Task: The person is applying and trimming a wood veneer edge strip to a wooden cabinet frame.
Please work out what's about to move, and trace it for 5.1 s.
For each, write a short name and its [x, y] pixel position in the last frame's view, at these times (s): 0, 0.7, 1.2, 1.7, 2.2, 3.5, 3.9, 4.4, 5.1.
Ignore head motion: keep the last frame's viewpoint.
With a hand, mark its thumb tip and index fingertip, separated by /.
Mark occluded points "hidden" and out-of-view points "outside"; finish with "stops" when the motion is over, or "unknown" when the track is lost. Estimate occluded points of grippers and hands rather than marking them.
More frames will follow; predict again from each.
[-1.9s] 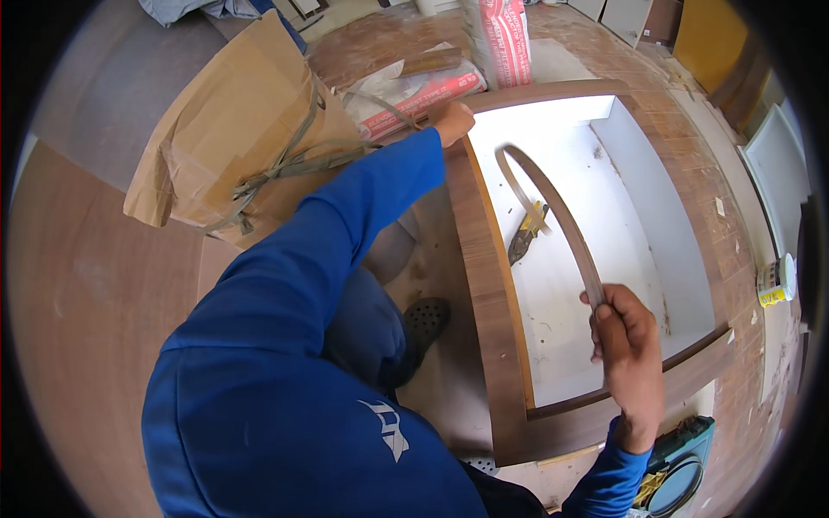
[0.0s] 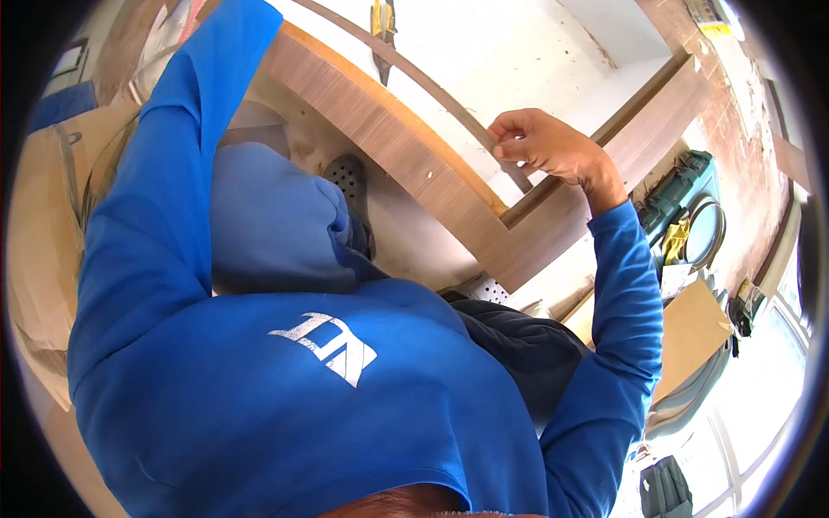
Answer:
wood veneer edge strip: [389, 54] [383, 57] [388, 40] [367, 47] [363, 58] [370, 86] [375, 86] [370, 83] [365, 85]
right hand: [499, 147]/[496, 144] [496, 161]/[496, 161] [497, 163]/[492, 159] [490, 170]/[486, 165] [483, 176]/[483, 173] [493, 187]/[493, 179] [494, 185]/[497, 181] stops

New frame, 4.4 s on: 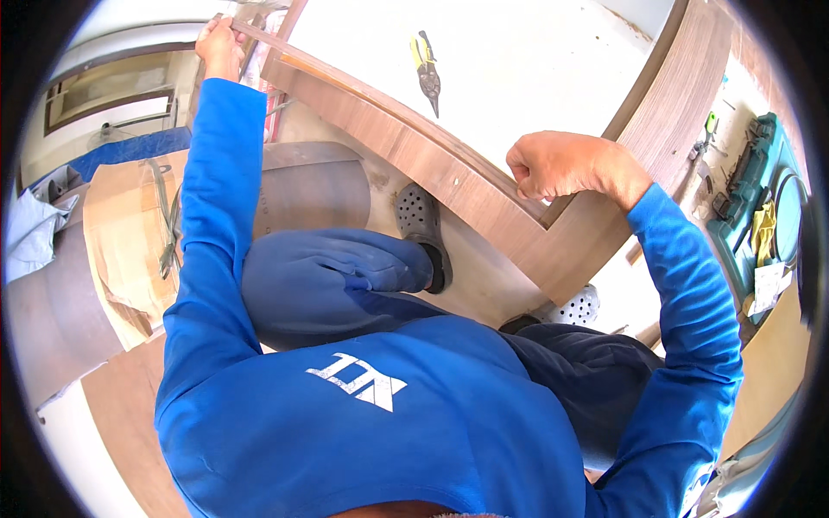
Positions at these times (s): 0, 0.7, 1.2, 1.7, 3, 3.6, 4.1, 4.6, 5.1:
wood veneer edge strip: [399, 113] [396, 115] [397, 113] [393, 113] [393, 116] [434, 140] [435, 143] [441, 145] [445, 143]
left hand: [229, 12]/[219, 17] [224, 16]/[214, 18] [228, 12]/[220, 15] [228, 14]/[220, 18] [252, 38]/[245, 45] [435, 132]/[441, 131] [432, 129]/[433, 130] [431, 127]/[430, 128] [439, 128]/[440, 128]
right hand: [532, 185]/[538, 184] [531, 184]/[535, 179] [544, 188]/[540, 188] [543, 187]/[541, 190] [546, 197]/[541, 197] [545, 194]/[541, 196] [545, 193]/[541, 196] [551, 175]/[545, 177] [554, 195]/[550, 194]

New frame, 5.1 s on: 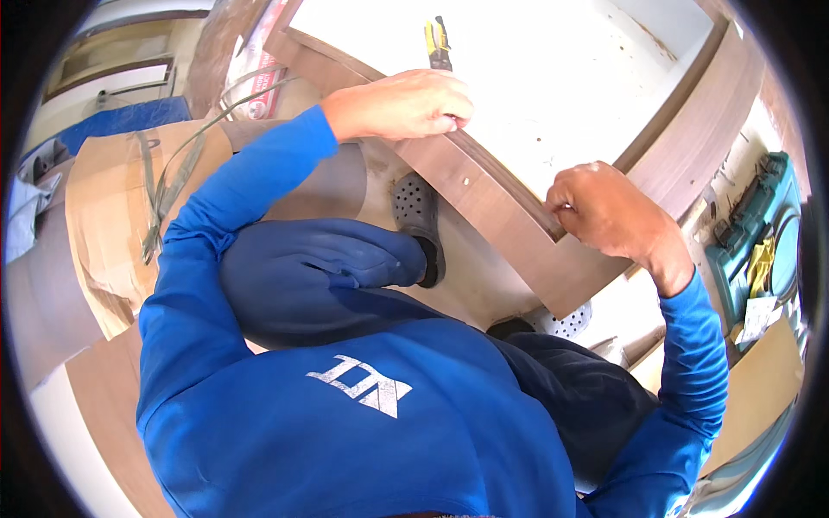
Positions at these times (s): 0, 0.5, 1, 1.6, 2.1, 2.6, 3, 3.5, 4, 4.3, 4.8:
wood veneer edge strip: [460, 139] [397, 94] [385, 85] [385, 83] [387, 83] [387, 84] [388, 82] [387, 87] [383, 85] [399, 88] [399, 88]
left hand: [455, 121]/[456, 121] [485, 148]/[483, 147] [472, 128]/[479, 129] [362, 65]/[369, 63] [364, 67]/[365, 64] [366, 66]/[365, 66] [366, 66]/[368, 65] [366, 64]/[369, 64] [365, 62]/[370, 62] [396, 70]/[414, 69] [473, 139]/[485, 141]
right hand: [568, 207]/[564, 205] [572, 211]/[569, 209] [559, 193]/[552, 188] [551, 193]/[544, 190] [552, 194]/[544, 188] [552, 194]/[545, 187] [552, 195]/[546, 186] [478, 136]/[467, 119] [493, 129]/[481, 121] [541, 153]/[539, 148] [570, 159]/[569, 153]

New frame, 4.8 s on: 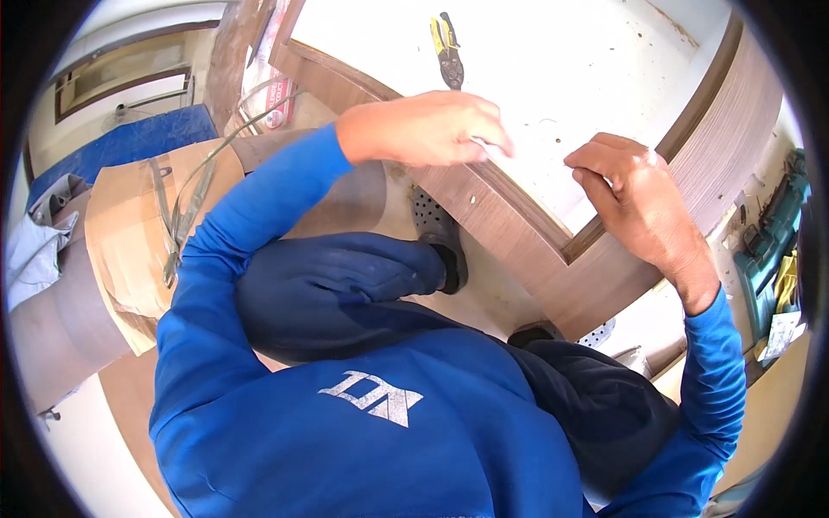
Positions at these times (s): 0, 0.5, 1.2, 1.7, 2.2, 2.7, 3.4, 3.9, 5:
wood veneer edge strip: [392, 95] [422, 115] [416, 116] [407, 105] [434, 107] [430, 95] [399, 95] [389, 90] [387, 83]
left hand: [482, 150]/[496, 151] [504, 180]/[523, 186] [560, 229]/[561, 222] [579, 234]/[564, 213] outside outside [292, 34]/[282, 39] [295, 38]/[275, 39] [301, 47]/[284, 45]
right hand: [586, 171]/[585, 164] [587, 165]/[585, 158] [597, 140]/[592, 130] [621, 115]/[610, 108] [722, 41]/[707, 38] [401, 66]/[404, 62] [374, 75]/[374, 73] [368, 72]/[363, 65] [326, 50]/[320, 42]

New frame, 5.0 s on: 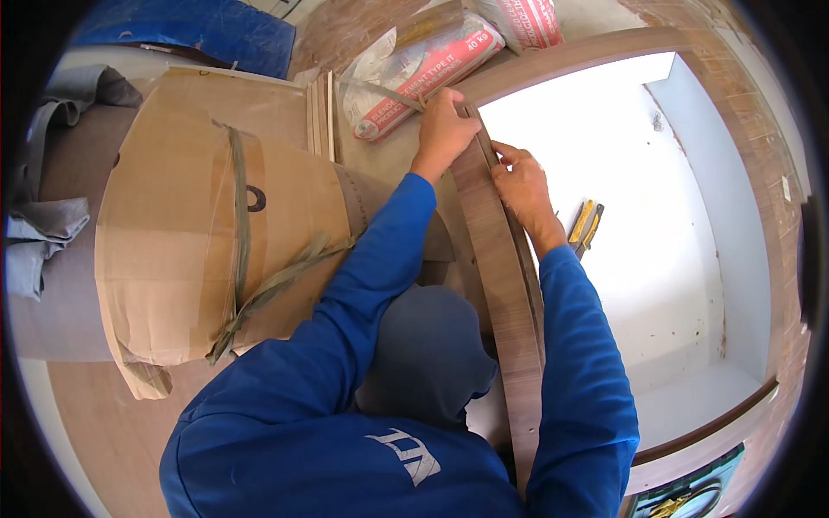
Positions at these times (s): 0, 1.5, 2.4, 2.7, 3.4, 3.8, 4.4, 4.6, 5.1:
wood veneer edge strip: [519, 236] [544, 326] [548, 343] [550, 342] [556, 357] [558, 370] [559, 399] [558, 403] [563, 395]
left hand: [475, 120]/[460, 98] [488, 136]/[496, 137] [495, 146]/[491, 140] [493, 145]/[491, 138] [510, 172]/[508, 172] [535, 291]/[532, 289] [550, 349]/[555, 356] [551, 358]/[560, 362] [546, 351]/[551, 362]
right hand: [502, 163]/[499, 139] [612, 449]/[615, 434] [611, 505]/[614, 491] [610, 502]/[615, 488] [607, 501]/[608, 490] [600, 499]/[603, 486] [597, 506]/[602, 494] [599, 505]/[604, 494] outside

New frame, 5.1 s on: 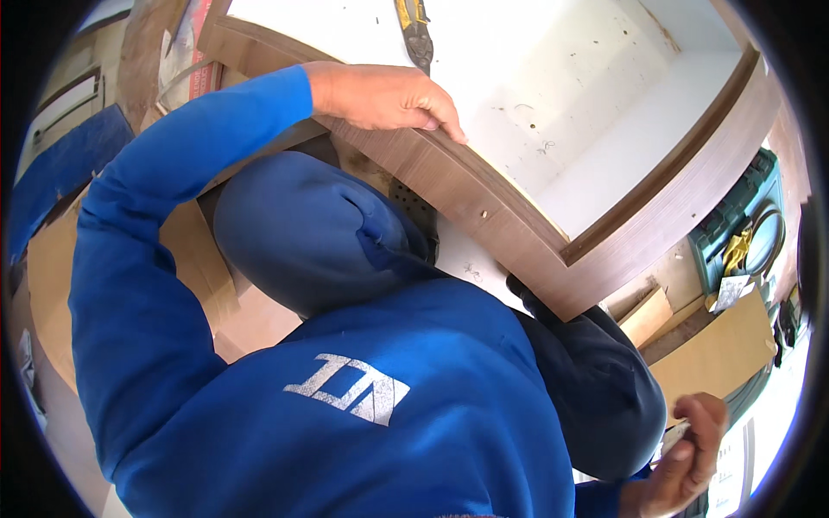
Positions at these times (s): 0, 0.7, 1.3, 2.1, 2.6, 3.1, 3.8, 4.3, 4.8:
wood veneer edge strip: [437, 136] [382, 103] [375, 82] [252, 61] stops
left hand: [433, 126]/[455, 136] [366, 84]/[373, 82] [342, 81]/[339, 78] outside unknown
right hand: [687, 435]/[685, 398] [658, 371]/[663, 342] [663, 321]/[664, 297] [619, 485]/[611, 473] outside unknown

